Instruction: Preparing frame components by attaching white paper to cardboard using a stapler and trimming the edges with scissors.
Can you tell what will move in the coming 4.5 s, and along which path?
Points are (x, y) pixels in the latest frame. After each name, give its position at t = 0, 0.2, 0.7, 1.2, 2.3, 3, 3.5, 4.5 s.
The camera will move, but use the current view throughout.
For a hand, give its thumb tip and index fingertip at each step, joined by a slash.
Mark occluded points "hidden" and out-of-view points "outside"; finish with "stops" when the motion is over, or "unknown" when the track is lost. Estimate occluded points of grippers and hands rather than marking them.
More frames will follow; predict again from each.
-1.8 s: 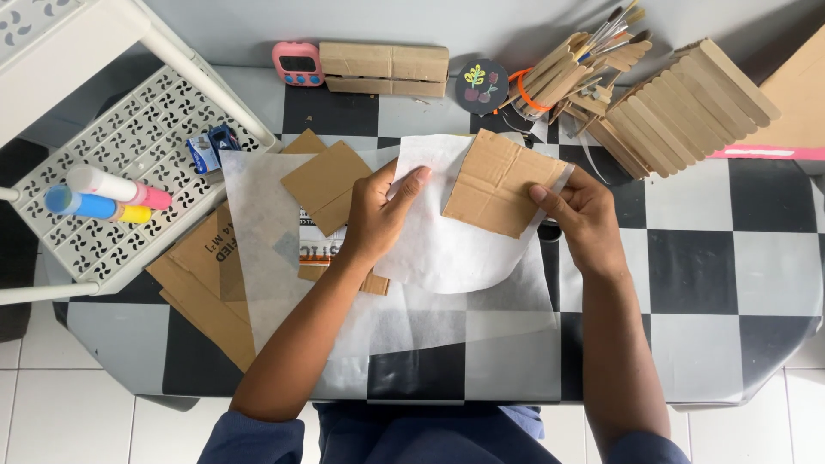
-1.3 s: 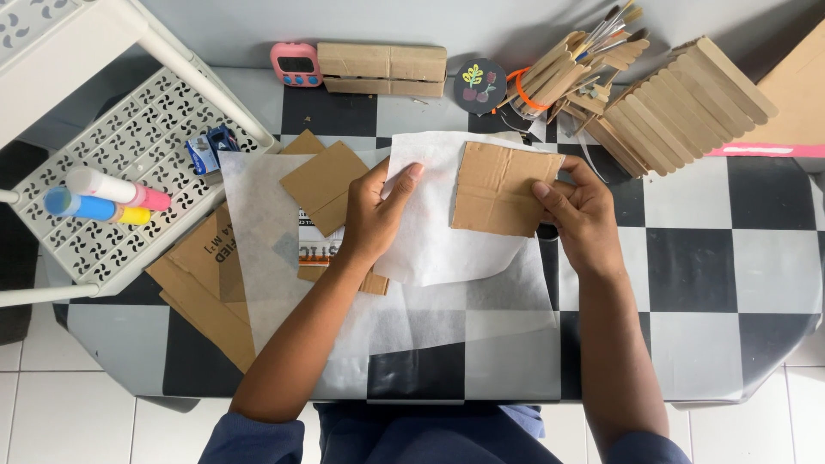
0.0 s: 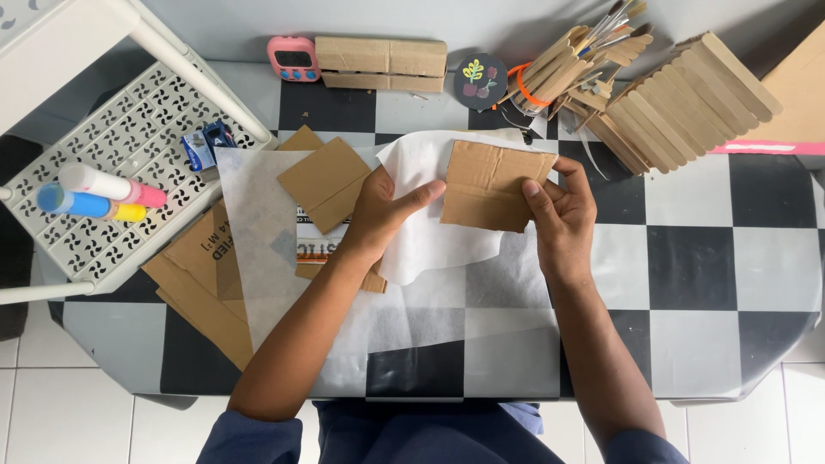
small white paper sheet: (445, 209) (444, 208) (443, 210) (441, 210) (444, 209) (459, 186) (452, 153) (454, 111)
creased cardboard rectangle: (496, 187) (496, 186) (490, 186) (490, 187) (492, 186) (497, 173) (493, 173) (495, 165)
left hand: (439, 192)/(429, 177) (438, 210)/(423, 202) (437, 202)/(421, 206) (437, 198)/(420, 204) (449, 198)/(427, 199) (475, 227)/(473, 228) (478, 295)/(476, 313) (460, 179)/(433, 148)
right hand: (535, 185)/(543, 161) (537, 187)/(543, 166) (532, 188)/(540, 166) (529, 187)/(542, 166) (530, 186)/(547, 168) (526, 195)/(519, 186) stops

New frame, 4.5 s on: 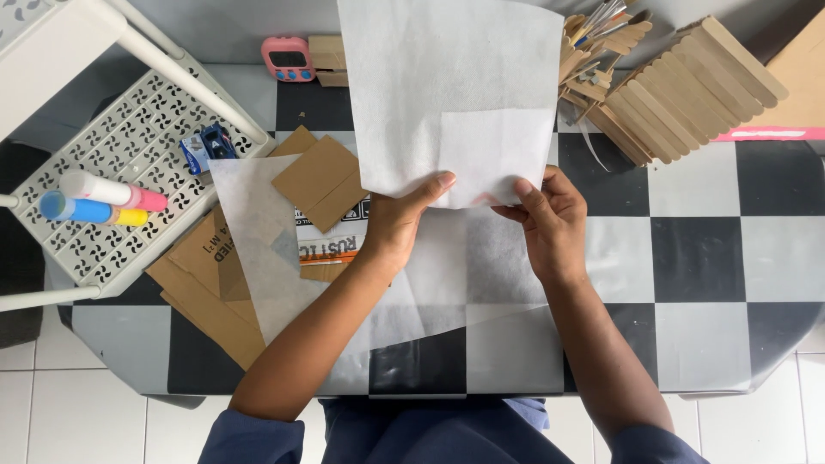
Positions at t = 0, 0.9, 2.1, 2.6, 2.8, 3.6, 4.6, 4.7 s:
small white paper sheet: (451, 103) (464, 107) (388, 88) (376, 88) (378, 88) (363, 107) (389, 119) (400, 117)
creased cardboard rectangle: (494, 157) (485, 160) (408, 123) (396, 121) (398, 120) (503, 176) (469, 157) (466, 161)
left hand: (458, 172)/(431, 142) (455, 183)/(429, 144) (386, 148)/(364, 130) (379, 153)/(361, 140) (381, 144)/(361, 131) (353, 149)/(367, 137) (392, 174)/(383, 167) (400, 173)/(388, 167)
right hand: (522, 180)/(518, 177) (510, 185)/(507, 184) (537, 192)/(538, 164) (509, 174)/(529, 131) (504, 159)/(484, 160) (491, 192)/(527, 192) (481, 163)/(477, 147) (484, 163)/(471, 148)

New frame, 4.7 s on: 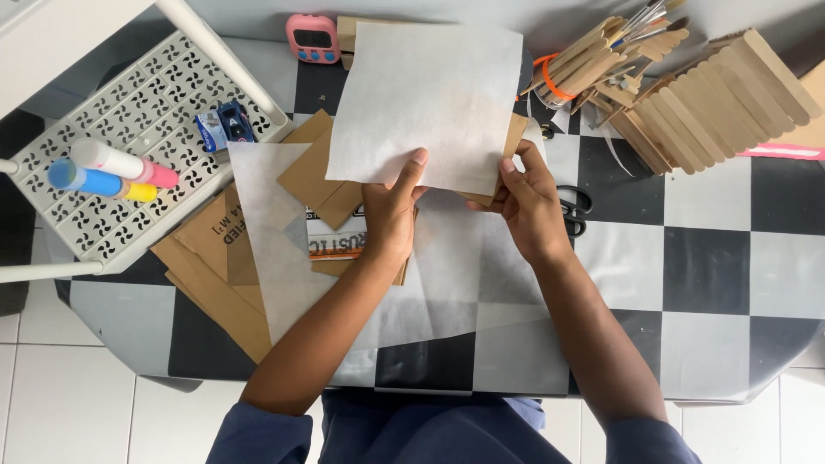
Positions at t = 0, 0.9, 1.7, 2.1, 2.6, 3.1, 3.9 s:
small white paper sheet: (425, 108) (467, 106) (469, 103) (466, 106) (459, 105) stops
left hand: (420, 166)/(406, 159) (446, 155)/(437, 138) (443, 159)/(432, 142) (437, 169)/(428, 155) (445, 163)/(431, 147) (444, 162)/(433, 143) (451, 163)/(438, 149)
right hand: (509, 161)/(496, 144) (507, 176)/(515, 139) (518, 170)/(527, 124) (523, 168)/(530, 122) (522, 168)/(527, 134) (524, 164)/(527, 140) (522, 167)/(527, 143)

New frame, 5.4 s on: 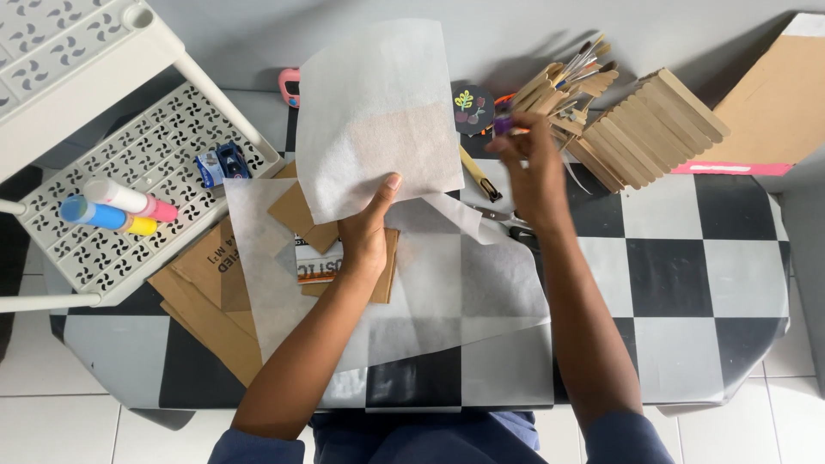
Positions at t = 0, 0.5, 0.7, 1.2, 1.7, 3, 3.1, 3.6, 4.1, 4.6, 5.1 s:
small white paper sheet: (379, 119) (377, 111) (373, 113) (398, 127) (406, 127) (424, 135) (422, 136) (425, 136) (427, 137) (455, 148) (452, 143)
creased cardboard rectangle: (405, 152) (397, 150) (400, 157) (424, 165) (436, 168) (449, 179) (449, 179) (450, 180) (453, 175) (468, 192) (456, 176)
purple stapler: (505, 125) (482, 209) (474, 218) (474, 218) (457, 226) (456, 227) (456, 227) (455, 228) (460, 226) (533, 210) (517, 214)
left hand: (396, 179)/(376, 162) (396, 176)/(377, 157) (402, 182)/(382, 164) (416, 195)/(403, 182) (425, 197)/(414, 190) (434, 200)/(430, 190) (434, 197)/(430, 188) (435, 202)/(431, 190) (438, 201)/(428, 189) (443, 218)/(425, 197) (442, 213)/(433, 205)
right hand: (499, 143)/(507, 122) (464, 226)/(480, 186) (460, 231)/(476, 199) (452, 225)/(471, 207) (459, 220)/(446, 213) (451, 227)/(452, 216) (452, 227)/(452, 216) (451, 223)/(451, 217) (457, 221)/(452, 219) (497, 199)/(509, 199) (486, 200)/(487, 202)

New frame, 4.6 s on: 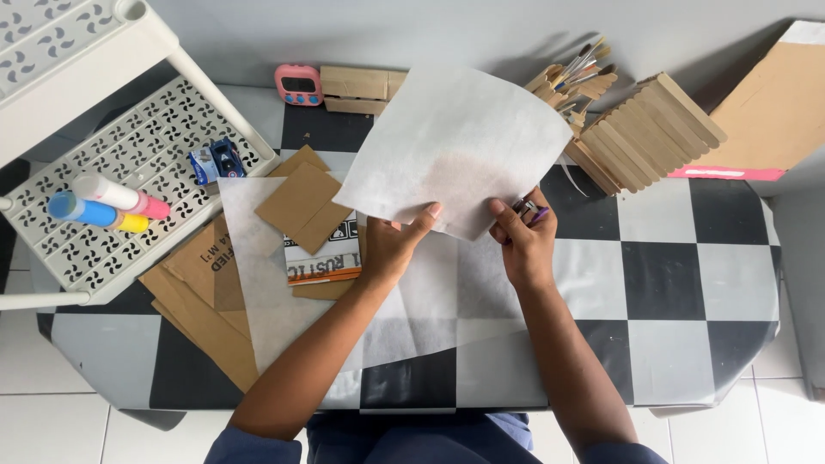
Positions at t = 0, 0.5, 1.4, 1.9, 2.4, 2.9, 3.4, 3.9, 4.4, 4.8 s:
small white paper sheet: (451, 148) (449, 143) (438, 125) (456, 123) (457, 124) (464, 124) (441, 132) (454, 145) (398, 140) (427, 148)
creased cardboard rectangle: (464, 193) (452, 177) (444, 172) (447, 176) (447, 176) (452, 177) (448, 173) (453, 181) (401, 168) (416, 178)
purple stapler: (528, 213) (519, 211) (456, 217) (459, 217) (459, 216) (465, 213) (509, 204) (529, 203) (490, 214) (472, 232)
left hand: (439, 219)/(421, 197) (438, 213)/(429, 206) (432, 213)/(415, 193) (437, 208)/(423, 187) (439, 207)/(426, 187) (440, 210)/(431, 193) (432, 204)/(423, 194) (416, 199)/(418, 199) (398, 180)/(381, 171) (407, 191)/(387, 169)
right hand: (494, 201)/(505, 201) (482, 201)/(483, 203) (453, 230)/(455, 211) (459, 229)/(462, 214) (458, 226)/(461, 216) (463, 220)/(466, 220) (485, 206)/(492, 201) (497, 198)/(504, 202) (460, 228)/(472, 195) (475, 234)/(490, 220)

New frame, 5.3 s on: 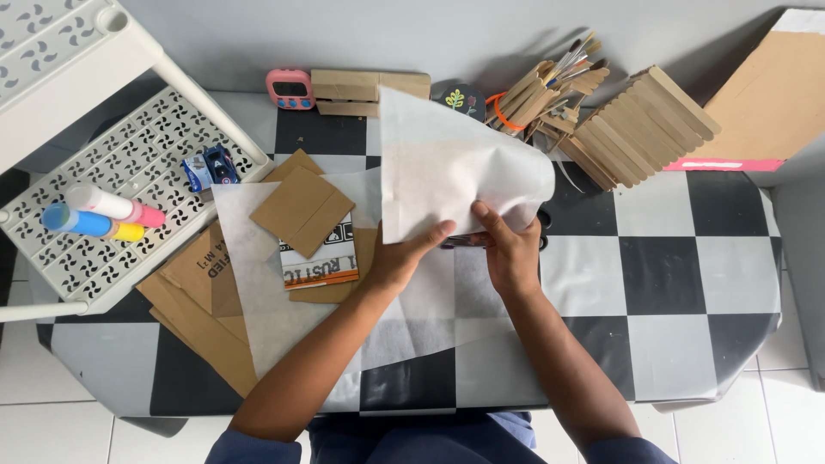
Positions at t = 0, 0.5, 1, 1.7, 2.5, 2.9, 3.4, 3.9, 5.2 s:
small white paper sheet: (454, 170) (391, 139) (396, 142) (370, 125) (381, 131) (392, 139) (387, 136) (409, 148) (437, 154)
creased cardboard rectangle: (436, 188) (366, 159) (368, 153) (350, 143) (362, 151) (366, 154) (364, 152) (383, 166) (409, 174)
black-handled scissors: (544, 227) (532, 222) (540, 232) (474, 261) (448, 244) (447, 240) (443, 233) (451, 236) (465, 230)
left hand: (465, 220)/(440, 182) (386, 198)/(376, 185) (398, 206)/(391, 191) (381, 194)/(366, 176) (398, 191)/(395, 173) (405, 199)/(405, 184) (403, 197)/(398, 177) (413, 210)/(405, 186) (431, 211)/(415, 180)
right hand: (474, 201)/(486, 202) (527, 226)/(527, 203) (545, 255)/(539, 225) (478, 316)/(460, 257) (450, 298)/(432, 235) (444, 292)/(431, 232) (442, 280)/(435, 233) (446, 282)/(438, 231) (448, 273)/(450, 231)

